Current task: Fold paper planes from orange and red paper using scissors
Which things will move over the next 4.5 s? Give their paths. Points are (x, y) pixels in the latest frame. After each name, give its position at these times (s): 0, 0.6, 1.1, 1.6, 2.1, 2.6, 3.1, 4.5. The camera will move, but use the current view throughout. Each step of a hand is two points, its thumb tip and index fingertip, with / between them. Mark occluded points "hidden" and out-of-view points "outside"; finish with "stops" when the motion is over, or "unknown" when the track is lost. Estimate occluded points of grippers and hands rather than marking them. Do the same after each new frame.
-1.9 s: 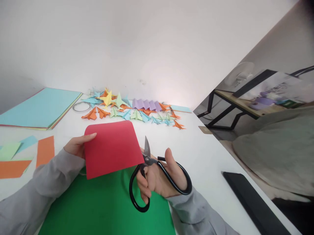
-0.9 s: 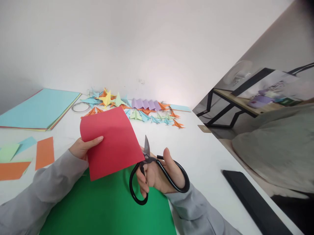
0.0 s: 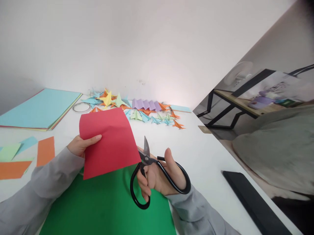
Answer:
red paper sheet: (109, 142) (110, 140) (112, 150) (113, 145) (114, 151) (112, 149) stops
left hand: (105, 137)/(104, 130) (106, 137)/(104, 130) (109, 142)/(108, 136) (108, 140)/(107, 134) (107, 140)/(110, 136) (106, 134)/(107, 131) stops

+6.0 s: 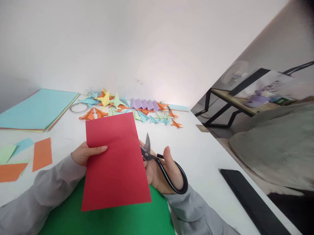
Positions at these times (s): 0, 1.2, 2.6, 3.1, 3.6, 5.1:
red paper sheet: (116, 163) (116, 167) (120, 179) (121, 183) (121, 186) (121, 176)
left hand: (111, 147)/(113, 142) (109, 142)/(108, 136) (113, 147)/(114, 144) (116, 151)/(117, 147) (108, 144)/(114, 144) (110, 146)/(110, 141)

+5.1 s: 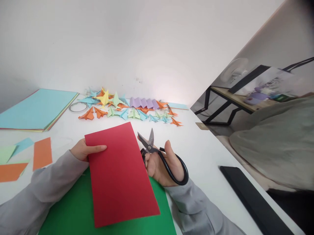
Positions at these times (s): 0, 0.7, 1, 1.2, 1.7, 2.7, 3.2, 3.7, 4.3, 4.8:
black-handled scissors: (154, 154) (155, 155) (156, 151) (153, 153) (161, 148) (133, 184) (127, 189) (132, 181) (153, 156) (151, 158)
red paper sheet: (121, 174) (112, 169) (115, 156) (117, 145) (128, 148) (108, 139) (108, 139) (109, 141) (116, 143) (114, 146)
left hand: (110, 145)/(109, 139) (107, 140)/(103, 136) unknown
right hand: (166, 137)/(135, 140) (166, 136)/(135, 137) (166, 138)/(139, 134) (153, 148)/(140, 143) (147, 147)/(148, 137) (135, 170)/(113, 183) (129, 174)/(105, 191) (135, 164)/(111, 178) (161, 138)/(145, 159) (157, 140)/(138, 147)

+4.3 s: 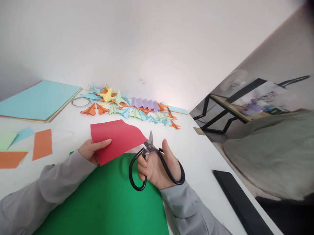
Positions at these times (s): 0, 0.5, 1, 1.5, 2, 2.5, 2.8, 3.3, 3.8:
black-handled scissors: (153, 154) (150, 156) (152, 156) (154, 158) (154, 158) (152, 159) (159, 152) (157, 144) (159, 141)
left hand: (113, 142)/(115, 137) (111, 140)/(113, 138) (109, 138)/(110, 133) (109, 138)/(111, 132) (106, 136)/(109, 128) (108, 139)/(110, 133) (107, 136)/(108, 132) (110, 138)/(107, 135) (111, 147)/(111, 136)
right hand: (161, 137)/(145, 156) (157, 139)/(139, 144) (161, 139)/(140, 150) (165, 141)/(140, 153) (169, 139)/(134, 142) (166, 139)/(138, 152) (175, 136)/(142, 133) (156, 145)/(159, 137) (154, 141)/(156, 137)

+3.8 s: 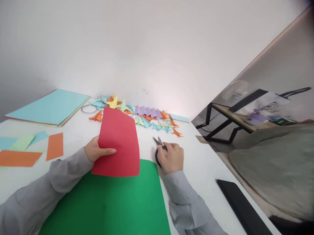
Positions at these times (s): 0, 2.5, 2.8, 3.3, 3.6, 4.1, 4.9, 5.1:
red paper sheet: (118, 144) (131, 162) (137, 160) (126, 153) (127, 155) (127, 160) (126, 141) (127, 139)
right hand: (158, 147)/(159, 144) (149, 150)/(147, 155) (159, 146)/(155, 151) (147, 155)/(141, 150) (142, 156)/(137, 150) (143, 162)/(134, 156) (141, 143)/(139, 141) (142, 143)/(140, 140)

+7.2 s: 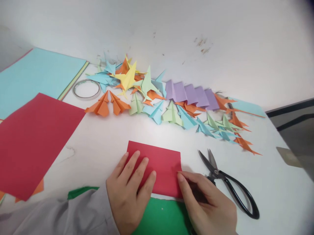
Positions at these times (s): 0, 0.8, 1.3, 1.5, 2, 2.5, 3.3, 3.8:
left hand: (146, 180)/(155, 174) (147, 179)/(154, 172) (146, 178)/(154, 172) (146, 178)/(153, 172) (146, 180)/(154, 172) (148, 183)/(151, 172) (144, 185)/(151, 170) (139, 184)/(149, 170)
right hand: (180, 177)/(177, 175) (180, 177)/(177, 174) (180, 177)/(178, 174) (180, 177)/(177, 174) (183, 176)/(178, 175) (185, 175)/(178, 173) (182, 166)/(179, 154) (182, 167)/(178, 155)

